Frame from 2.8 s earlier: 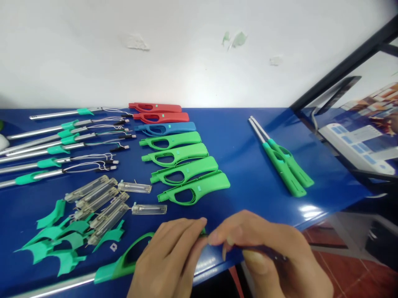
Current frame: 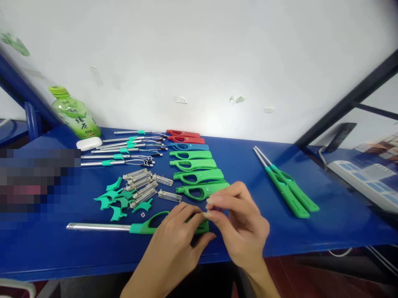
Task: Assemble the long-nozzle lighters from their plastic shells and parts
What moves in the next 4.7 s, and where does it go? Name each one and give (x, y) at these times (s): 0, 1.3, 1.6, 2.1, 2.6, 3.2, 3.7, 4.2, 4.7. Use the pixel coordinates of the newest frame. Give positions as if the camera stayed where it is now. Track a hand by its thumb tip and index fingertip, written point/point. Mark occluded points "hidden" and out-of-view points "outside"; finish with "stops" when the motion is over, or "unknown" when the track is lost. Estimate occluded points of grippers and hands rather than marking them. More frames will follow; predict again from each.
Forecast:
small screwdriver with red-purple handle: (215, 208) (220, 205) (217, 210) (215, 214) (217, 212) (218, 217) (217, 214) (209, 216) (210, 219)
left hand: (206, 225)/(211, 219) (209, 227)/(211, 221) (209, 229)/(209, 222) (209, 227)/(211, 221) (208, 229)/(209, 221) (190, 230)/(207, 219) (188, 231)/(202, 217) stops
right hand: (211, 207)/(211, 199) (217, 207)/(221, 195) (223, 208)/(212, 192) (222, 212)/(220, 201) (221, 209)/(220, 198) (221, 210)/(215, 199) (225, 208)/(220, 198) (210, 215)/(199, 204) (214, 213)/(208, 205)

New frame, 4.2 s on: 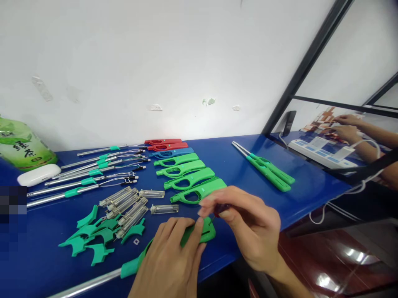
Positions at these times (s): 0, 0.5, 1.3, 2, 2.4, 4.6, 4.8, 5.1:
green long-nozzle lighter: (132, 267) (132, 266) (132, 266) (131, 267) (131, 268) (257, 173) (251, 171) (245, 171)
small screwdriver with red-purple handle: (218, 210) (220, 213) (220, 213) (221, 219) (223, 218) (222, 212) stops
left hand: (194, 242)/(205, 222) (195, 242)/(204, 220) (195, 241)/(205, 219) (195, 241)/(204, 220) (194, 241)/(204, 219) (130, 218)/(130, 197) (99, 203)/(106, 196) (35, 219)/(50, 204)
right hand: (217, 210)/(205, 200) (220, 207)/(215, 197) (221, 214)/(210, 203) (226, 210)/(215, 212) (227, 211)/(223, 216) (280, 185)/(281, 197) (270, 185)/(273, 201) (266, 185)/(269, 199)

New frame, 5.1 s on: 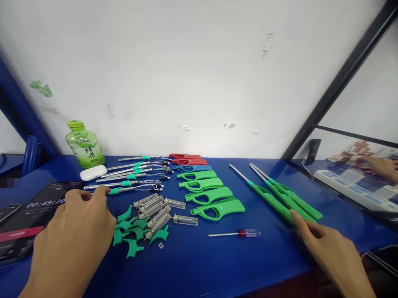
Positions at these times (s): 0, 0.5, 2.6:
green long-nozzle lighter: (265, 195) (251, 184) (251, 184)
metal nozzle tube with wires: (117, 190) (88, 197) (133, 223)
left hand: (96, 206)/(102, 196) (138, 186)/(133, 176) (123, 235)/(138, 218)
right hand: (289, 215)/(293, 232) (234, 214)/(228, 201) (229, 212)/(232, 217)

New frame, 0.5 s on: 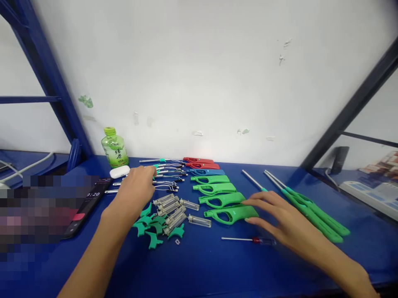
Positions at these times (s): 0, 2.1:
metal nozzle tube with wires: (117, 191) (154, 217)
left hand: (157, 185)/(152, 176) (147, 226)/(158, 213)
right hand: (248, 218)/(242, 206) (243, 216)/(245, 222)

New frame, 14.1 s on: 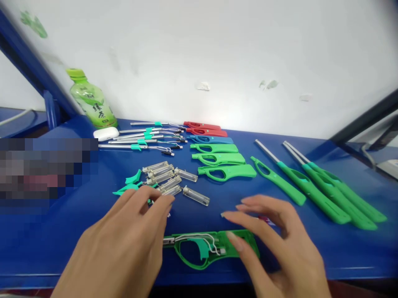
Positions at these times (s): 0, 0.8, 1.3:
clear plastic gas tank: (196, 196) (198, 196) (201, 190)
left hand: (152, 215)/(171, 199) (158, 202)/(166, 212) unknown
right hand: (238, 229)/(229, 217) (202, 194)/(204, 197) (204, 192)/(197, 192)

